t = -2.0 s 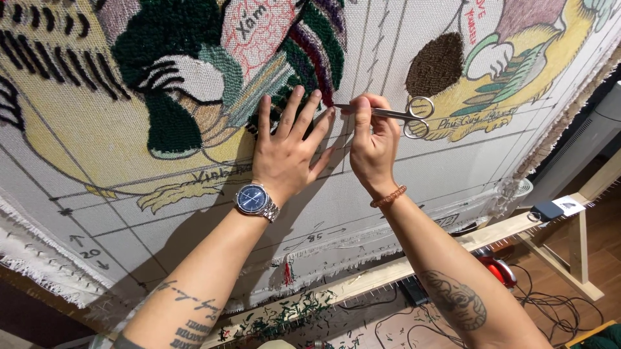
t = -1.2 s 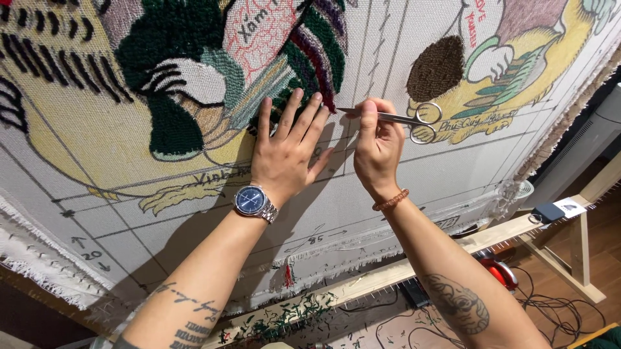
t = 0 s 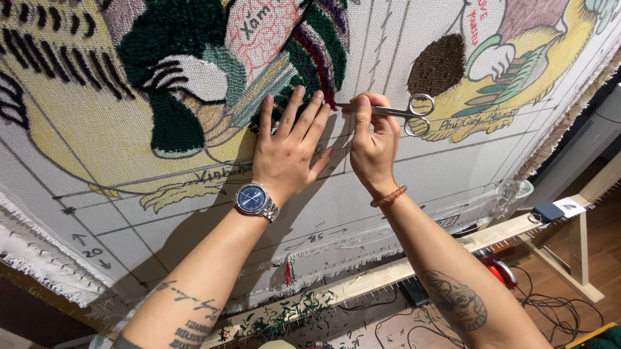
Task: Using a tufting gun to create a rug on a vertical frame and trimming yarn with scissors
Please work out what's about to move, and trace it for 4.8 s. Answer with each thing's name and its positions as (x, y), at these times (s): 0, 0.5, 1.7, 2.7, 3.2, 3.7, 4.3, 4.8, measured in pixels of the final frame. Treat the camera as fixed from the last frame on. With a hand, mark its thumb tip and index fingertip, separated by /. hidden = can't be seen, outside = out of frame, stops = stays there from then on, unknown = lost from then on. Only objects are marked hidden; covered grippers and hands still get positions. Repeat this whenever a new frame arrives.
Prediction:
metal scissors: (390, 111) (393, 113) (419, 199) (373, 283) (379, 277) (381, 287) stops
left hand: (332, 146)/(329, 105) (332, 146)/(330, 105) (347, 155)/(346, 108) (294, 259)/(302, 239) (297, 269)/(302, 254) (273, 327)/(312, 329) outside outside
right hand: (364, 99)/(351, 104) (366, 99)/(354, 105) (415, 215)/(402, 225) (382, 284)/(379, 280) (386, 277)/(383, 269) (463, 344)/(440, 339) outside outside

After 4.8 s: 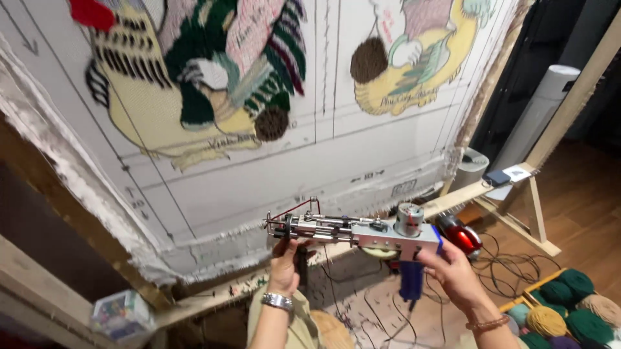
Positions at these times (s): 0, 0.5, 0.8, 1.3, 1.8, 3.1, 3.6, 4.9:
silver and blue tufting gun: (369, 234) (390, 184) (396, 173) (345, 176) (300, 196) (297, 215) (297, 218) (301, 220)
left hand: (294, 241)/(301, 239) (304, 191)/(314, 191) (331, 184)/(336, 183) (297, 190)/(304, 187) (254, 203)/(260, 216) (254, 218)/(258, 226) (257, 222)/(256, 231) (259, 226)/(262, 235)
right hand: (418, 256)/(415, 232) (429, 215)/(422, 216) (423, 202)/(427, 205) (426, 122)/(385, 140) (295, 71)/(299, 75) (299, 71)/(299, 72) (293, 72)/(293, 76) (309, 85)/(308, 86)

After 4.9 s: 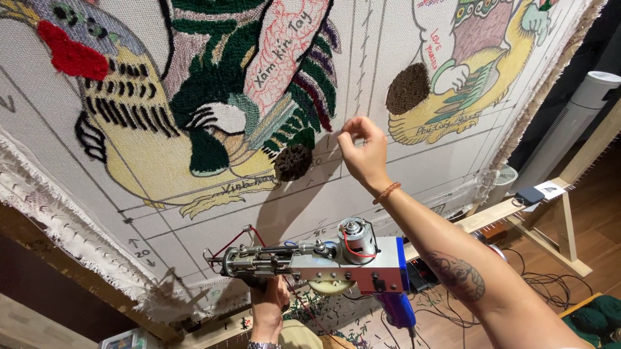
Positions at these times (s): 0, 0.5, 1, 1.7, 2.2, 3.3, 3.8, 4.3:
silver and blue tufting gun: (322, 265) (323, 264) (323, 262) (338, 236) (420, 188) (462, 189) (501, 143) (485, 119)
left hand: (277, 279)/(280, 291) (275, 278)/(281, 290) (278, 279)/(281, 292) (284, 255)/(294, 262) (351, 211)/(350, 203) (398, 207)/(394, 200) (417, 160)/(405, 152) (404, 143)/(389, 132)
right hand: (344, 135)/(344, 138) (341, 143)/(342, 147) (337, 126)/(338, 127) (411, 238)/(380, 227) (459, 240)/(462, 240) (511, 261)/(511, 248) (543, 228)/(568, 229) (522, 204)/(540, 201)

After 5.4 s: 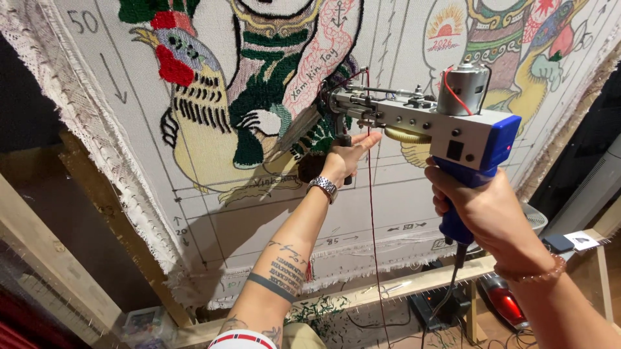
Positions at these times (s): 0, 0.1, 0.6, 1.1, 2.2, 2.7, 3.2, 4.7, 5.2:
silver and blue tufting gun: (419, 118) (414, 120) (436, 135) (443, 131) (407, 120) (400, 115) (400, 111) (438, 128) (410, 122)
left hand: (378, 133)/(371, 135) (377, 133)/(371, 135) (388, 146)/(387, 145) (393, 146)/(390, 142) (372, 132)/(371, 130) (370, 128)/(370, 126) (367, 121)/(368, 123) (389, 151)/(391, 150) (375, 139)/(370, 145)
right hand: (427, 174)/(437, 176) (420, 175)/(430, 178) (449, 188)/(452, 177) (458, 190)/(457, 177) (409, 166)/(419, 179) (405, 160)/(422, 166) (402, 153)/(422, 164) (452, 179)/(449, 167) (416, 174)/(414, 167)

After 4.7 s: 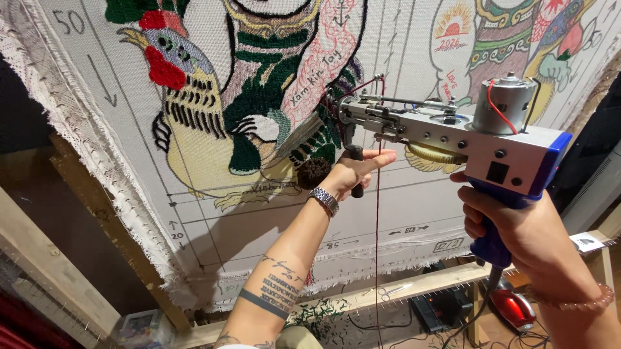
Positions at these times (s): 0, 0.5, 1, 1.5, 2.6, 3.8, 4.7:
silver and blue tufting gun: (444, 134) (415, 127) (405, 123) (398, 120) (465, 135) (414, 122) (401, 113)
left hand: (392, 157)/(394, 155) (377, 144)/(372, 150) (372, 138)/(363, 153) (367, 132)/(362, 140) (407, 162)/(409, 161) (381, 140)/(383, 139) (371, 127)/(373, 128)
right hand: (460, 191)/(456, 177) (421, 184)/(419, 176) (406, 177)/(406, 175) (399, 170)/(401, 168) (484, 201)/(473, 186) (425, 171)/(430, 172) (412, 154)/(429, 165)

